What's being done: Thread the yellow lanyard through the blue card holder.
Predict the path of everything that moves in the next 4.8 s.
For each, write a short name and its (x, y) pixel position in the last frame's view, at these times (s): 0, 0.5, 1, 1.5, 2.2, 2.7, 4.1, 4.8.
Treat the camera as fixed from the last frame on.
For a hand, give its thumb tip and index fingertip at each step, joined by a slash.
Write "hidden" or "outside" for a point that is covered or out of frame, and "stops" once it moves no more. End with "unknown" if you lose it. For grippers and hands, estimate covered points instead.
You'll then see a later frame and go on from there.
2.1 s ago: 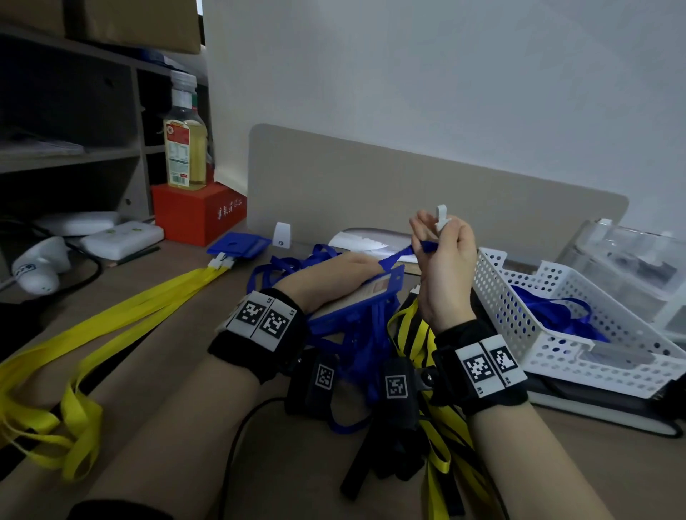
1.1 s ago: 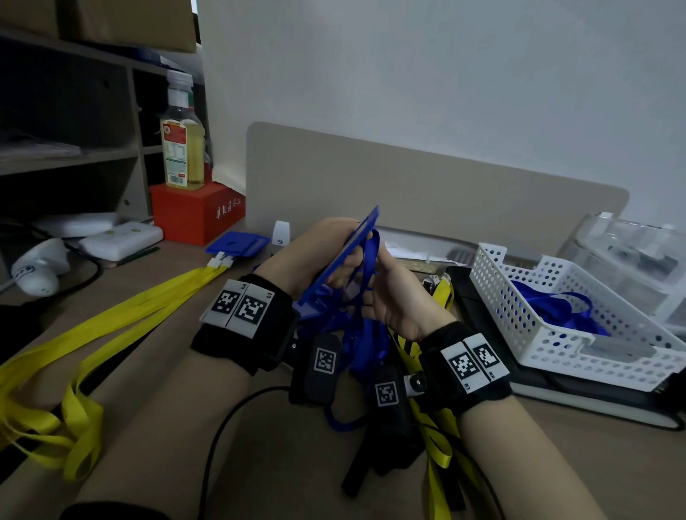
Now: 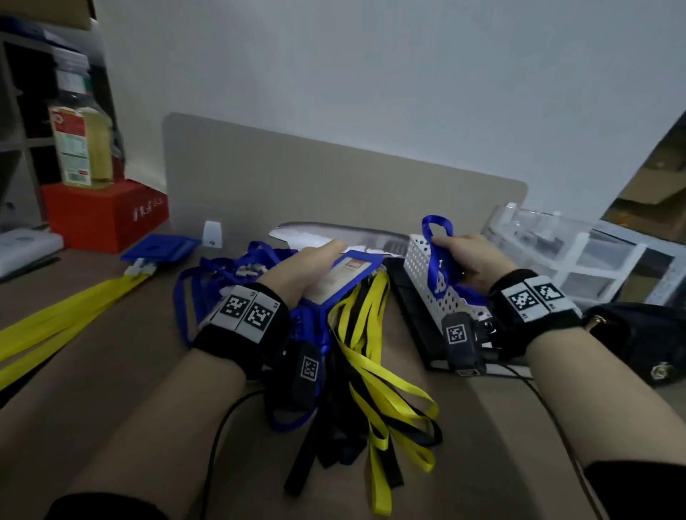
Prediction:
blue card holder: (343, 278) (354, 275) (320, 274) (309, 277) (309, 266) (294, 295) (280, 286) (275, 285)
blue lanyard: (437, 257) (461, 285) (480, 288) stops
yellow lanyard: hidden hidden hidden hidden (376, 299) (337, 311) (325, 303) (321, 320)
left hand: (349, 240)/(349, 272) (357, 246)/(355, 259) (315, 251)/(321, 257) (305, 253)/(314, 256) (309, 240)/(315, 262) (294, 255)/(293, 283) (298, 254)/(289, 272) (283, 230)/(276, 242)
right hand: (430, 241)/(429, 247) (445, 250)/(446, 250) (370, 253)/(368, 260) (380, 270)/(381, 269) (375, 213)/(362, 218) (330, 255)/(314, 253) (315, 257)/(316, 256) (319, 259)/(319, 260)

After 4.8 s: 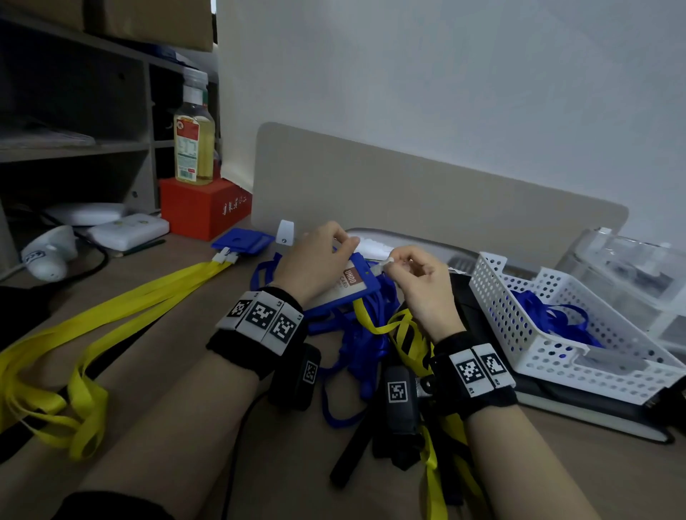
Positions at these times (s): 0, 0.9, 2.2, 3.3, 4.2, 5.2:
blue card holder: (343, 285) (345, 284) (378, 222) (220, 136) (190, 133) (243, 238)
yellow lanyard: (384, 325) (384, 325) (380, 308) (281, 247) (169, 276) (175, 308)
left hand: (357, 233)/(348, 244) (359, 229)/(347, 227) (353, 202)/(339, 224) (236, 177)/(249, 177) (153, 186)/(169, 209) (99, 315)/(106, 333)
right hand: (388, 265)/(389, 266) (373, 266)/(372, 267) (395, 232)/(382, 244) (234, 168)/(224, 175) (189, 163)/(192, 169) (231, 237)/(237, 241)

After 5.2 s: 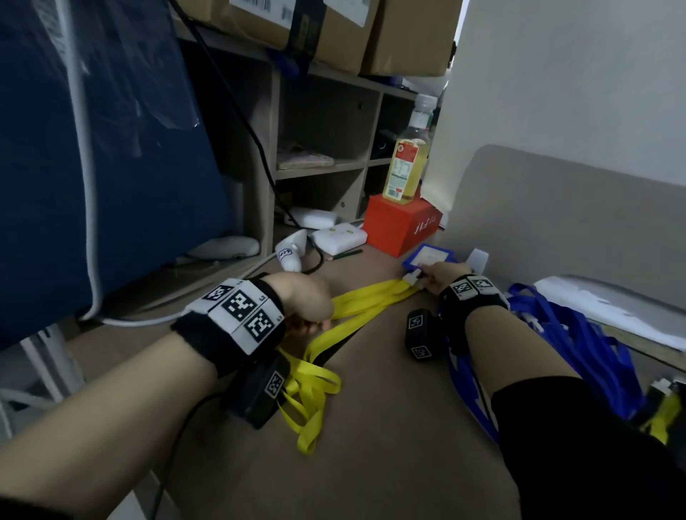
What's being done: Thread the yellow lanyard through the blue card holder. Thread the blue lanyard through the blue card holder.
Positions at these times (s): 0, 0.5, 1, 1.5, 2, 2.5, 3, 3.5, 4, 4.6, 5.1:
yellow lanyard: (348, 307) (326, 307) (336, 307) (306, 304) stops
blue card holder: hidden hidden hidden hidden hidden hidden (608, 369) (610, 341) (579, 331) (589, 324) (605, 320)
blue lanyard: hidden hidden hidden hidden hidden hidden hidden (597, 369) (596, 364) (610, 370) (629, 391)
left hand: (322, 314)/(325, 332) (290, 328)/(285, 345) (348, 310)/(325, 304) (567, 340)/(561, 358) (654, 414)/(639, 422) (633, 389)/(609, 386) (602, 379)/(587, 375) (577, 346)/(558, 363) (601, 308)/(581, 322) (637, 285)/(609, 295) (628, 274)/(593, 295)
right hand: (425, 260)/(426, 264) (426, 266)/(428, 266) (433, 269)/(438, 265) (553, 286)/(555, 289) (674, 375)/(674, 379) (656, 382)/(670, 383) (601, 362)/(590, 358) (624, 338)/(610, 339) (615, 353)/(608, 354) (651, 293)/(619, 287) (669, 299)/(627, 314)

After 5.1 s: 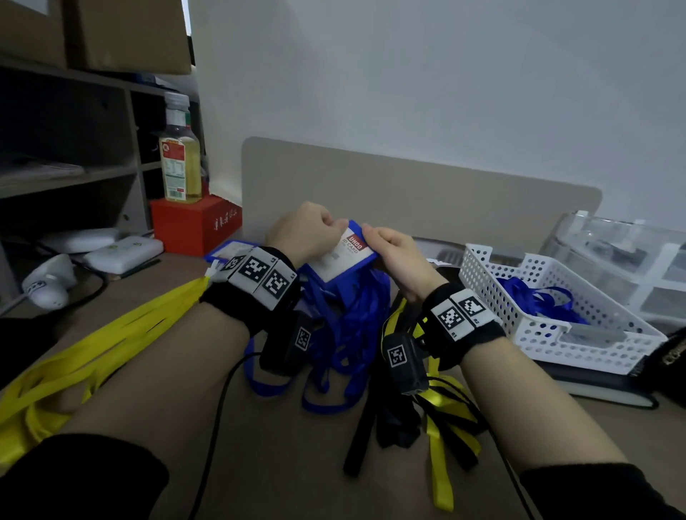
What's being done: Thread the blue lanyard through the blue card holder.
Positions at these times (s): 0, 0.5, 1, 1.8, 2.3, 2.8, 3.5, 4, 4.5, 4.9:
blue card holder: (341, 253) (352, 275) (374, 257) (359, 258) (363, 259) (360, 259) (355, 262) (351, 235) (349, 247) (307, 217)
blue lanyard: (364, 295) (369, 304) (370, 300) (373, 295) (372, 293) (371, 294) (371, 301) (373, 279) (383, 266) (357, 250)
left hand: (344, 218)/(328, 238) (352, 243)/(349, 267) (386, 268)/(384, 257) (358, 283)/(372, 254) (351, 284)/(382, 244) (341, 269)/(376, 233) (331, 268)/(378, 238) (334, 259)/(352, 203) (364, 273)/(368, 267) (325, 236)/(328, 227)
right hand: (365, 227)/(354, 245) (379, 247)/(379, 267) (395, 237)/(384, 260) (387, 248)/(380, 247) (389, 249)/(379, 248) (387, 250)/(371, 259) (384, 253)/(371, 257) (393, 253)/(394, 242) (425, 237)/(433, 231) (427, 247)/(427, 238)

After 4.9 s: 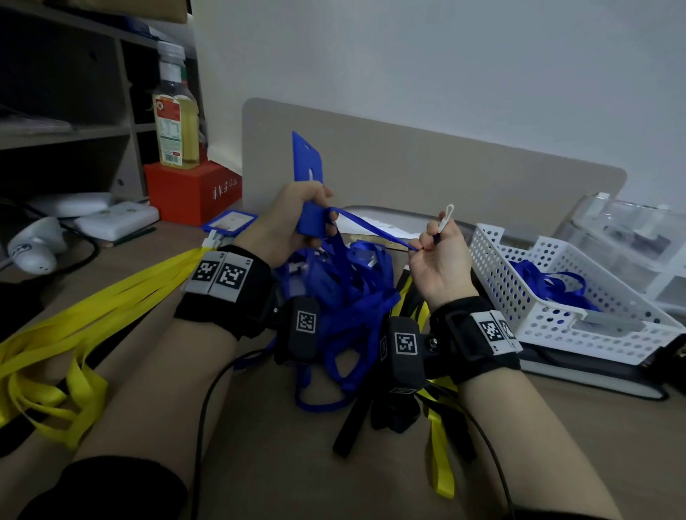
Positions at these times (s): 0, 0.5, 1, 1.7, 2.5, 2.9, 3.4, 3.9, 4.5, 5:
blue card holder: (310, 184) (295, 171) (330, 178) (404, 223) (395, 224) (386, 210) (390, 215) (393, 241) (373, 260) (362, 274)
blue lanyard: (362, 224) (362, 223) (374, 227) (527, 234) (542, 268) (549, 284) stops
black lanyard: hidden hidden hidden hidden hidden hidden (419, 280) (420, 260) (398, 277) (400, 298)
left hand: (329, 206)/(332, 197) (318, 181)/(321, 172) (352, 192)/(360, 186) (427, 233)/(423, 234) (420, 194)/(410, 231) (398, 193)/(394, 226) (410, 204)/(397, 234) (384, 201)/(410, 235) (390, 211)/(395, 245) (389, 226)/(373, 257)
right hand: (438, 224)/(439, 214) (407, 215)/(402, 223) (368, 242)/(380, 252) (524, 232)/(527, 234) (437, 224)/(453, 222) (413, 252)/(417, 249) (423, 242)/(423, 247) (418, 213)/(418, 216) (381, 231)/(374, 222) (390, 226)/(371, 234)

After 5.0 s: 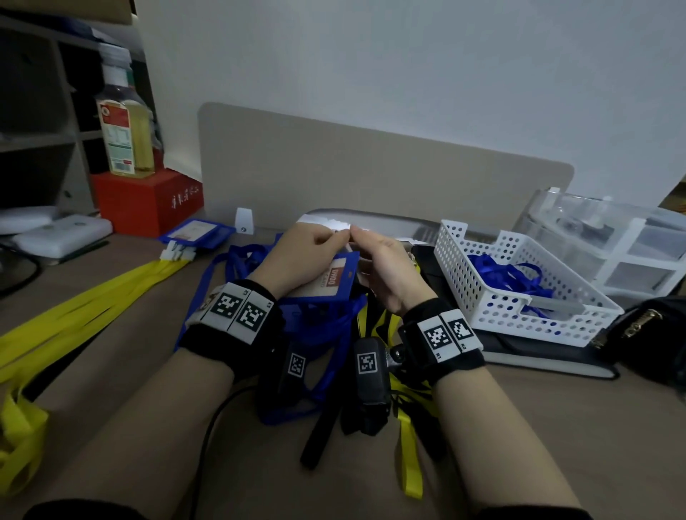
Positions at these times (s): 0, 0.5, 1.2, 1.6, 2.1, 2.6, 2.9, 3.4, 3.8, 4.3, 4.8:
blue card holder: (326, 279) (319, 294) (319, 284) (317, 287) (314, 289) (297, 265) (295, 268) (292, 270) (290, 271) (284, 268) (291, 277)
black lanyard: (367, 300) (366, 300) (366, 299) (367, 301) (365, 303) (349, 293) (336, 296) (331, 296) (331, 296) (324, 295) (339, 302)
left hand: (350, 228)/(335, 261) (352, 243)/(333, 253) (349, 232)/(342, 238) (347, 237)/(342, 237) (347, 243)/(345, 249) (305, 216)/(298, 236) (303, 223)/(296, 242) (302, 227)/(292, 249) (296, 225)/(285, 246) (286, 222)/(274, 240) (312, 222)/(298, 224)
right hand: (352, 229)/(334, 238) (344, 234)/(335, 238) (353, 226)/(346, 230) (353, 235)/(354, 233) (354, 242)/(358, 242) (336, 253)/(338, 250) (331, 255)/(333, 253) (326, 254)/(328, 254) (319, 255)/(322, 257) (317, 250)/(315, 264) (314, 254)/(302, 271)

